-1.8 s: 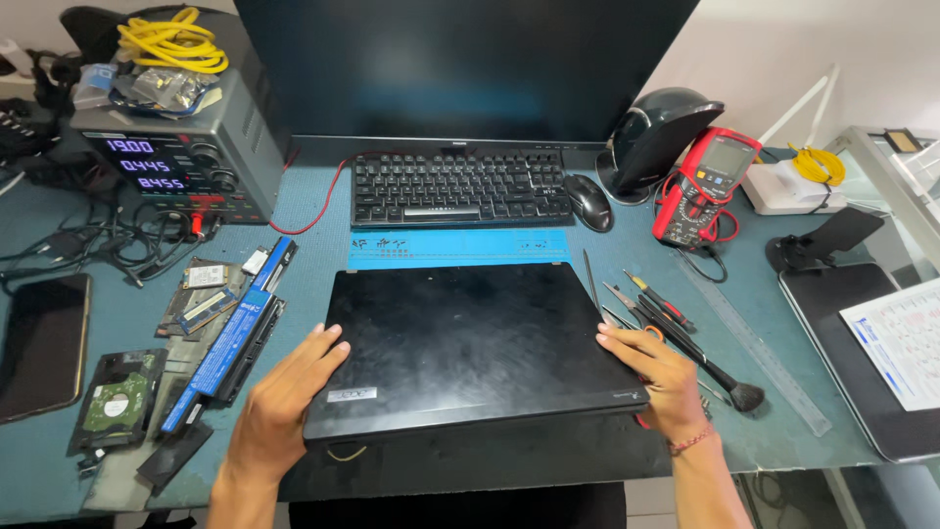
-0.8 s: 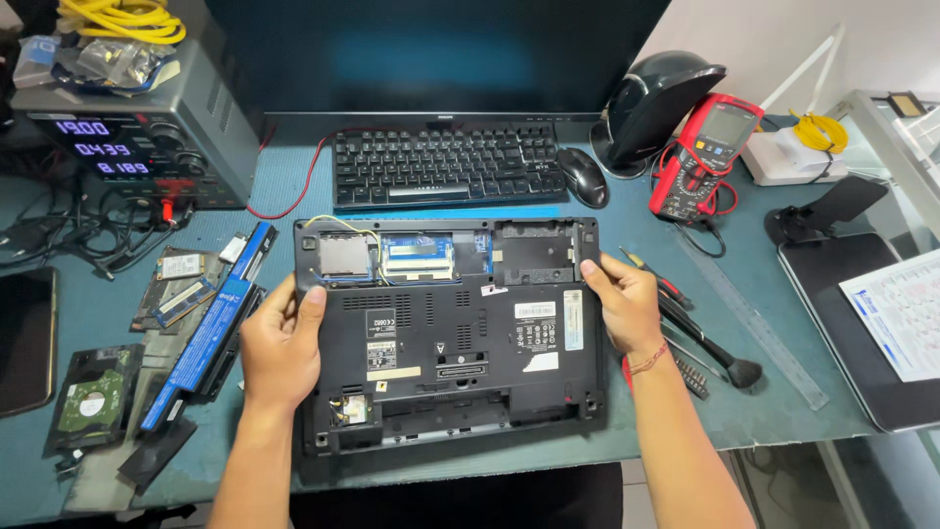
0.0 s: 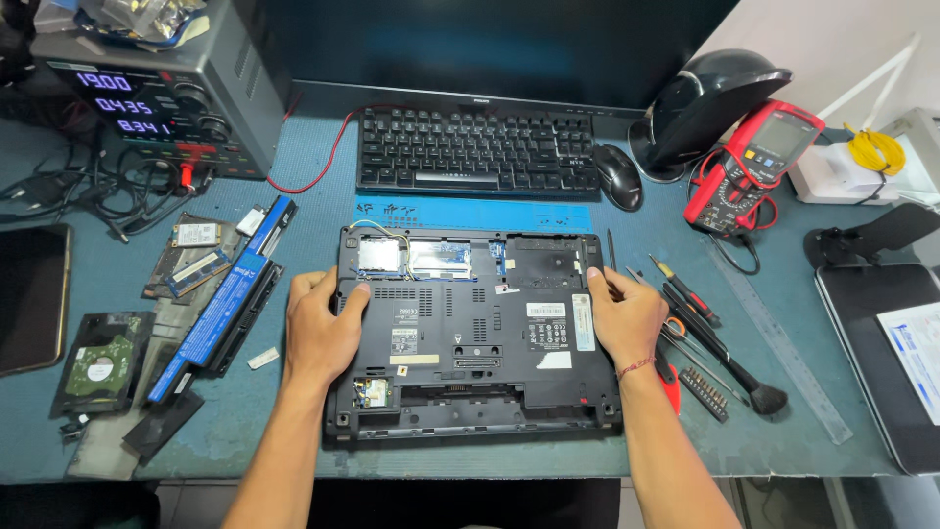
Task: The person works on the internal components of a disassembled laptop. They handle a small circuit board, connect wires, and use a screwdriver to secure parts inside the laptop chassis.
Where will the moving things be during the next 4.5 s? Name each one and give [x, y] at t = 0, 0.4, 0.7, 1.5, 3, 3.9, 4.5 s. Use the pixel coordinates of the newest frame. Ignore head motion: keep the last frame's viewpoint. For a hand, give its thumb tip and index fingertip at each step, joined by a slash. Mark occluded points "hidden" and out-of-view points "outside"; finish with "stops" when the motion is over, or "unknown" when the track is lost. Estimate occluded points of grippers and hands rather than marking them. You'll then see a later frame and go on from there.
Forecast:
left hand: [365, 290]/[355, 275] [366, 296]/[358, 281] [367, 297]/[352, 276] [364, 305]/[330, 269] [362, 315]/[340, 270] [381, 312]/[381, 311] [590, 400]/[592, 392]
right hand: [596, 277]/[602, 271] [593, 279]/[601, 274] [589, 284]/[596, 277] [592, 283]/[598, 279] [604, 315]/[601, 307] [692, 329]/[688, 317] [700, 313]/[697, 295]

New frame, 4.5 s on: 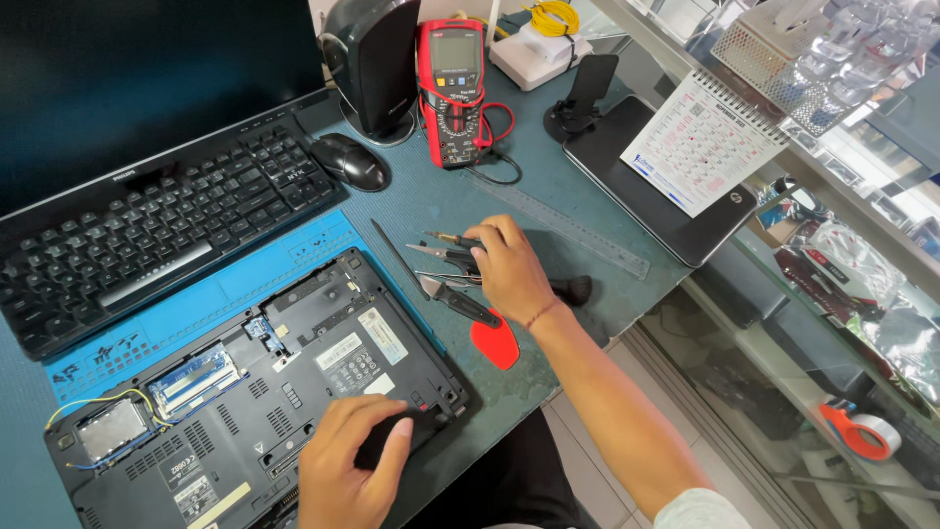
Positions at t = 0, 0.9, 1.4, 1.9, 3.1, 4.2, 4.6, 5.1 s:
red and black screwdriver with brass tip: [461, 240] [395, 423] outside outside outside stops
left hand: [403, 422]/[404, 410] [298, 518]/[264, 479] outside outside outside outside outside outside
right hand: [481, 252]/[469, 238] [390, 434]/[367, 413] outside outside outside outside outside outside

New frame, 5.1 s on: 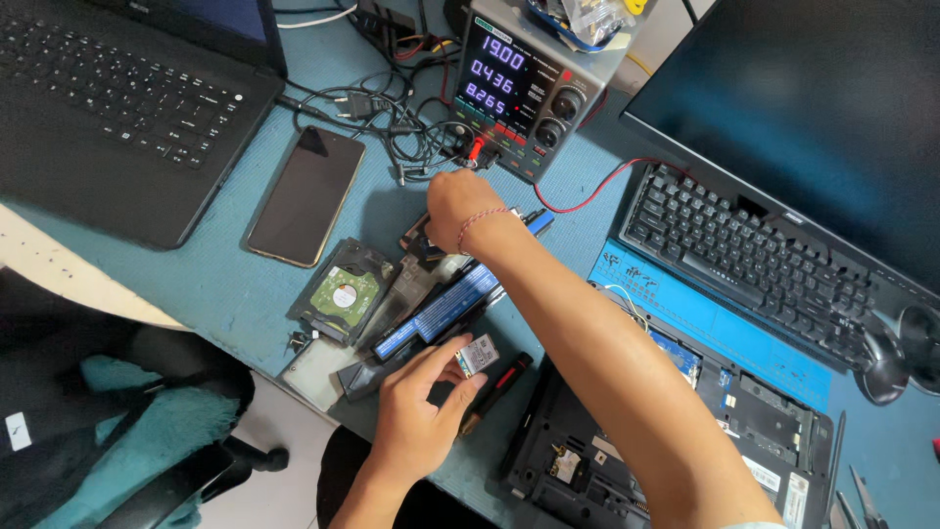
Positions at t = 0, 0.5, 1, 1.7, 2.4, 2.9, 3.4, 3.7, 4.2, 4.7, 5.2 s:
small Wi-Fi card with white label: [477, 354] [514, 382] [649, 407] [647, 330] [630, 325] [636, 327] [635, 311] [632, 329] stops
left hand: [477, 376]/[469, 337] [503, 402]/[500, 359] [624, 407]/[633, 376] [622, 340]/[637, 315] [618, 348]/[631, 325] [620, 343]/[641, 319] [622, 325]/[642, 300] [620, 345]/[635, 323] [625, 348]/[637, 323] [621, 351]/[635, 324] [616, 351]/[627, 327]
right hand: [440, 221]/[450, 214] [554, 334]/[557, 335] [697, 412]/[701, 383] [678, 407]/[670, 397] [663, 349]/[659, 353] [646, 352]/[637, 345] [641, 360]/[623, 350] [651, 363]/[635, 350] [666, 367]/[653, 349] [713, 351]/[705, 330] [693, 353]/[685, 332]

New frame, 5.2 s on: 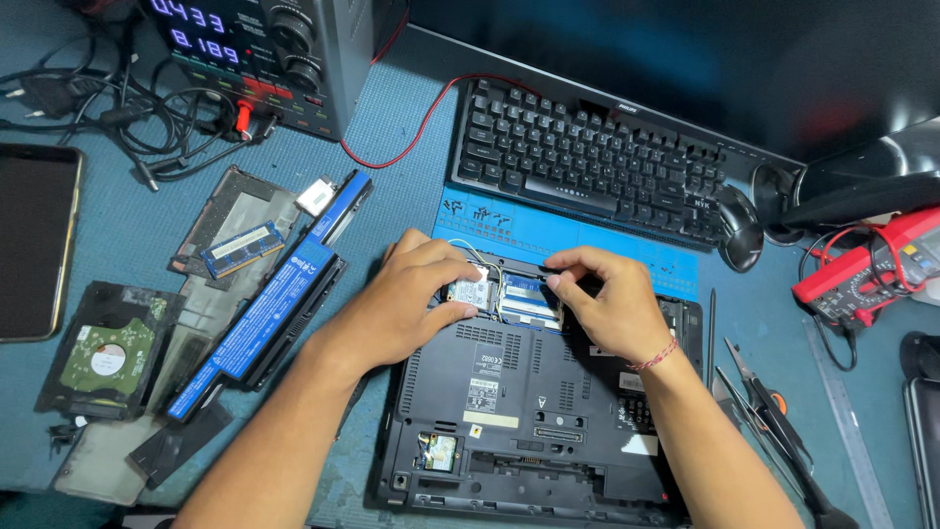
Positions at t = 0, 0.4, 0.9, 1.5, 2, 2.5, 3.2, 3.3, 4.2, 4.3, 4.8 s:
left hand: [471, 313]/[478, 282] [470, 311]/[477, 287] [471, 308]/[477, 287] [472, 307]/[476, 288] [476, 306]/[476, 287] [469, 308]/[478, 274] [438, 315]/[425, 289] [435, 309]/[430, 305] [457, 320]/[452, 315] [456, 316]/[455, 309] [449, 309]/[453, 299]
right hand: [558, 285]/[547, 264] [555, 284]/[544, 265] [548, 283]/[537, 266] [545, 281]/[534, 264] [536, 284]/[525, 269] [488, 288]/[479, 275] [464, 294]/[460, 291] [463, 292]/[460, 289] [463, 298]/[465, 289] [467, 297]/[468, 289] [465, 295]/[458, 287]

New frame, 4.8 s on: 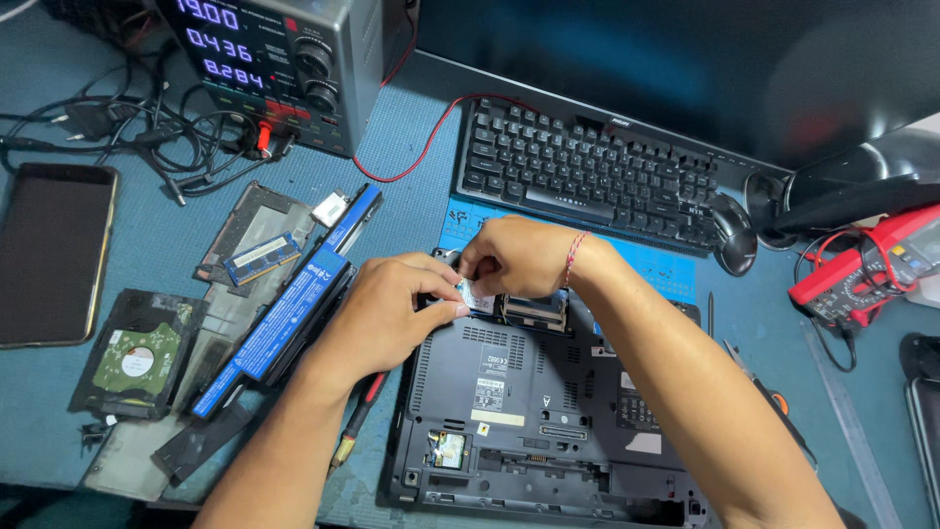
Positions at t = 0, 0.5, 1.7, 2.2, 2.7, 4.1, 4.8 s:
left hand: [458, 310]/[462, 301] [454, 309]/[463, 301] [452, 306]/[457, 304] [453, 307]/[456, 302] [445, 315]/[452, 306] [458, 298]/[458, 278] [462, 287]/[461, 290]
right hand: [473, 298]/[466, 291] [482, 294]/[468, 285] [500, 299]/[474, 292] [494, 291]/[464, 291] [493, 276]/[458, 297] [470, 300]/[472, 294] [465, 294]/[468, 271]

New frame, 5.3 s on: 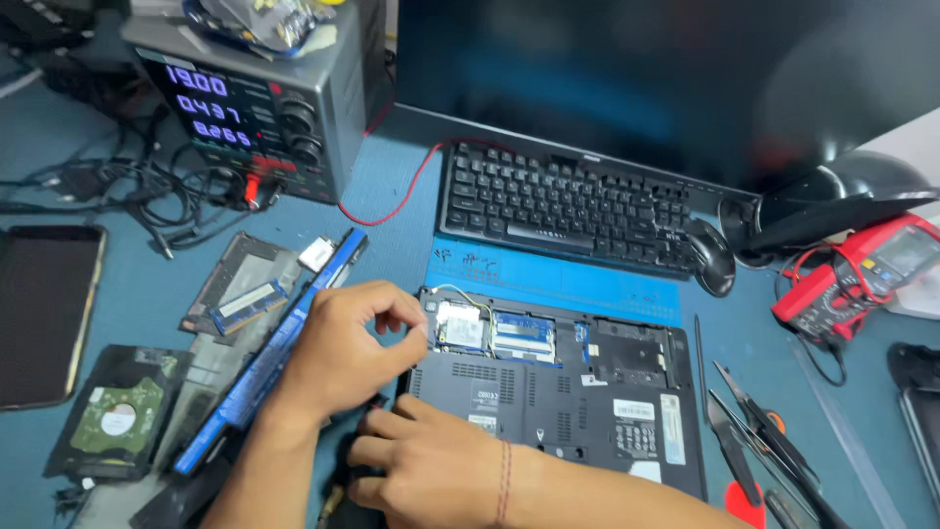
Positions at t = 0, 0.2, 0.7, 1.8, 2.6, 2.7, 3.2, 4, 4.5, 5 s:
red and black screwdriver with brass tip: [335, 497] [337, 497] [340, 482] [538, 393] [541, 396] [539, 395] [537, 397] [523, 409] [549, 365] [547, 348]
left hand: [414, 334]/[419, 336] [415, 330]/[418, 329] [402, 307]/[404, 296] [487, 364]/[485, 349] [483, 367]/[486, 347] [483, 367]/[486, 344] [481, 371]/[490, 350] [471, 393]/[488, 382] [431, 324]/[442, 307] [428, 350]/[427, 358]
right hand: [377, 503]/[359, 490] [356, 486]/[353, 479] [325, 480]/[360, 459] [529, 395]/[509, 367] [530, 394]/[514, 367] [529, 394]/[512, 366] [531, 394]/[512, 366] [538, 409]/[507, 384] [547, 372]/[535, 355] [552, 357]/[542, 336]

